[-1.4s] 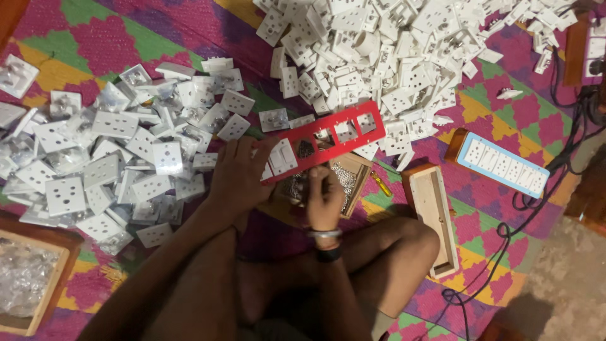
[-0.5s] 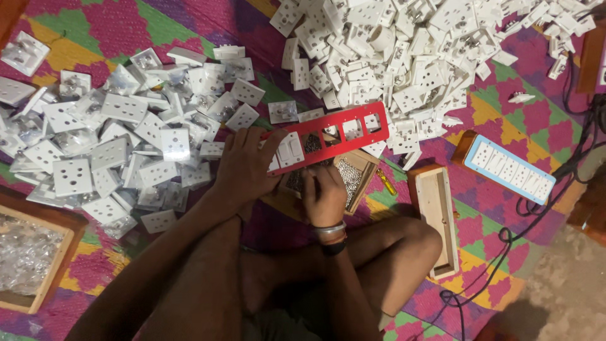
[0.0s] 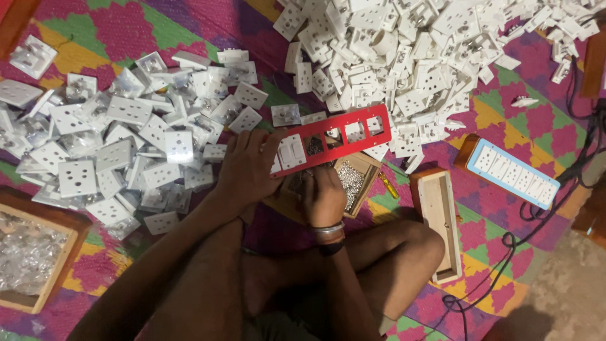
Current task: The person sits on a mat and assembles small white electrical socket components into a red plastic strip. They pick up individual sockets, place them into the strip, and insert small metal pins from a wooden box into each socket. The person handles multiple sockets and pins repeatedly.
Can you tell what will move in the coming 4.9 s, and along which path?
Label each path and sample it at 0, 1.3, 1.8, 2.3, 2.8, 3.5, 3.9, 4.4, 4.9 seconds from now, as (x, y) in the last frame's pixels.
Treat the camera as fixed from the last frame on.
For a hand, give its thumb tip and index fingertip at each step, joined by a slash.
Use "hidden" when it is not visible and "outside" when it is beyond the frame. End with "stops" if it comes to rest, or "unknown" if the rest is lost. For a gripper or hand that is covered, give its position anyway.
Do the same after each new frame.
red plastic strip with white sockets: (321, 143) (319, 140) (319, 142) (317, 139) (317, 142) (329, 140) (333, 137) (327, 145) (326, 141)
right hand: (308, 173)/(311, 167) (301, 178)/(309, 168) (312, 181)/(316, 178) (301, 176)/(304, 175) (289, 170)/(294, 168) (295, 167)/(301, 169) (298, 163)/(300, 166) stops

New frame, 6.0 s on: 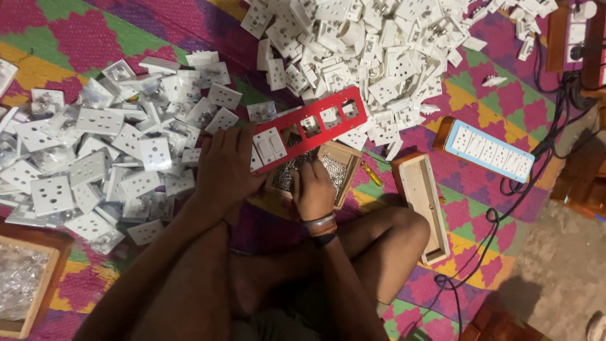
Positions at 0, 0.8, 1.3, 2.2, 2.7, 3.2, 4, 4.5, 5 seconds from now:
red plastic strip with white sockets: (298, 133) (299, 143) (297, 137) (294, 138) (295, 146) (294, 146) (296, 143) (310, 149) (313, 146)
left hand: (273, 165)/(252, 122) (271, 170)/(260, 127) (273, 170)/(256, 123) (267, 174)/(253, 126) (270, 174)/(258, 127) (264, 177)/(257, 129) (271, 180)/(256, 128) (267, 159)/(263, 153) (267, 161)/(267, 155)
right hand: (294, 172)/(300, 167) (286, 144)/(285, 140) (293, 147)/(300, 147) (295, 178)/(295, 171) (274, 149)/(272, 141) (271, 148)/(272, 143) (308, 168)/(306, 175) (303, 167)/(296, 172) (305, 166)/(301, 174)

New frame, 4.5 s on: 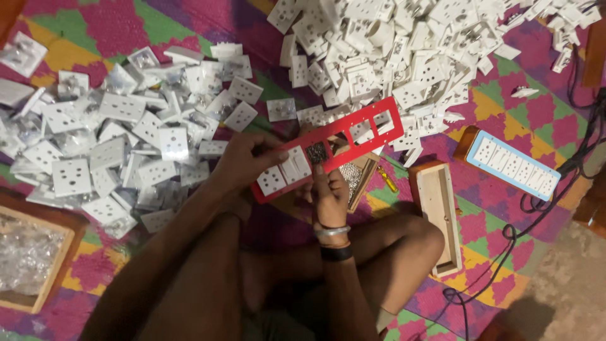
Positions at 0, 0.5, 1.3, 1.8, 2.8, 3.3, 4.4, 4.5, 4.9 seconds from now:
red plastic strip with white sockets: (328, 150) (331, 146) (336, 146) (337, 144) (349, 137) (351, 128) (323, 127) stops
left hand: (284, 156)/(280, 150) (284, 158)/(284, 153) (285, 159)/(283, 155) (278, 163)/(279, 158) (306, 200)/(325, 161) (304, 167)/(316, 138) (262, 139)/(291, 145) stops
right hand: (319, 167)/(312, 172) (322, 166)/(316, 174) (321, 170)/(317, 174) (318, 170)/(319, 178) (340, 156)/(331, 156) (368, 159)/(357, 161) (338, 190)/(343, 191) (339, 190)/(346, 191) (332, 184)/(336, 183)

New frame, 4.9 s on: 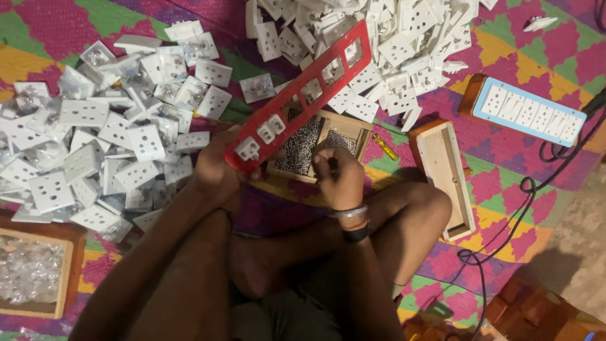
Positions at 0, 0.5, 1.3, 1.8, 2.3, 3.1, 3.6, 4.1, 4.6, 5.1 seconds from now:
red plastic strip with white sockets: (298, 99) (291, 104) stops
right hand: (320, 161)/(324, 160) (321, 166)/(325, 164) (287, 142)/(284, 140) (283, 142)/(285, 138) (284, 143)/(282, 141) (275, 145)/(280, 141) stops

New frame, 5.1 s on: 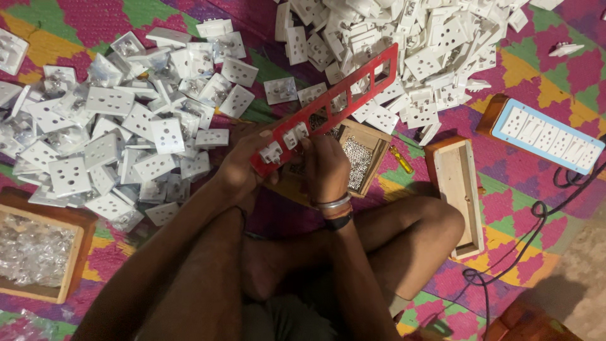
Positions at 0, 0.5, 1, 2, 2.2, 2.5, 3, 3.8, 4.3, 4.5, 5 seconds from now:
red plastic strip with white sockets: (325, 110) (321, 107) (325, 107) (326, 110) (326, 108) (325, 107) (326, 109) (327, 107) (326, 105) (329, 108) (320, 99)
left hand: (264, 132)/(289, 135) (256, 129)/(282, 132) (259, 129)/(285, 132) (265, 132)/(291, 133) (264, 130)/(289, 132) (260, 128)/(287, 131) (263, 130)/(288, 132) (264, 129)/(288, 134) (263, 128)/(288, 130) (265, 127)/(290, 131) (250, 122)/(282, 128)
right hand: (306, 141)/(309, 145) (305, 146)/(311, 145) (307, 143)/(312, 140) (308, 145)/(312, 143) (307, 146)/(311, 143) (307, 147)/(315, 139) (308, 143)/(313, 141) (309, 141)/(314, 143) (310, 143)/(315, 139) (309, 142)/(315, 142) (305, 165)/(307, 138)

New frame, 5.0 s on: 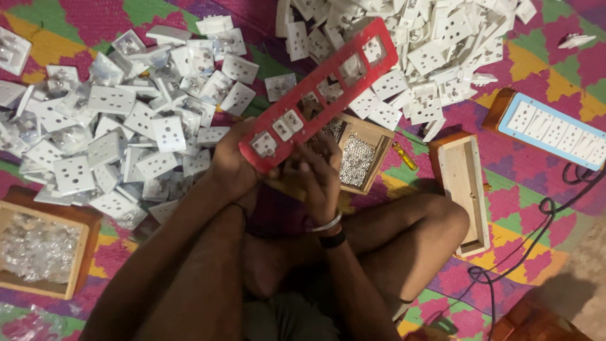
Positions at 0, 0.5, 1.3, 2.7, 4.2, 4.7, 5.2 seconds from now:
red plastic strip with white sockets: (318, 97) (320, 96) (322, 101) (323, 105) (333, 120) stops
left hand: (247, 121)/(279, 127) (248, 119)/(279, 124) (250, 121)/(281, 127) (258, 124)/(290, 125) (275, 136)/(297, 128) (275, 138)/(299, 127) (280, 140)/(299, 130)
right hand: (303, 164)/(305, 137) (307, 165)/(307, 141) (301, 164)/(315, 135) (335, 172)/(339, 162) (315, 132)/(315, 126) (307, 133)/(311, 129) (315, 128)/(324, 139)

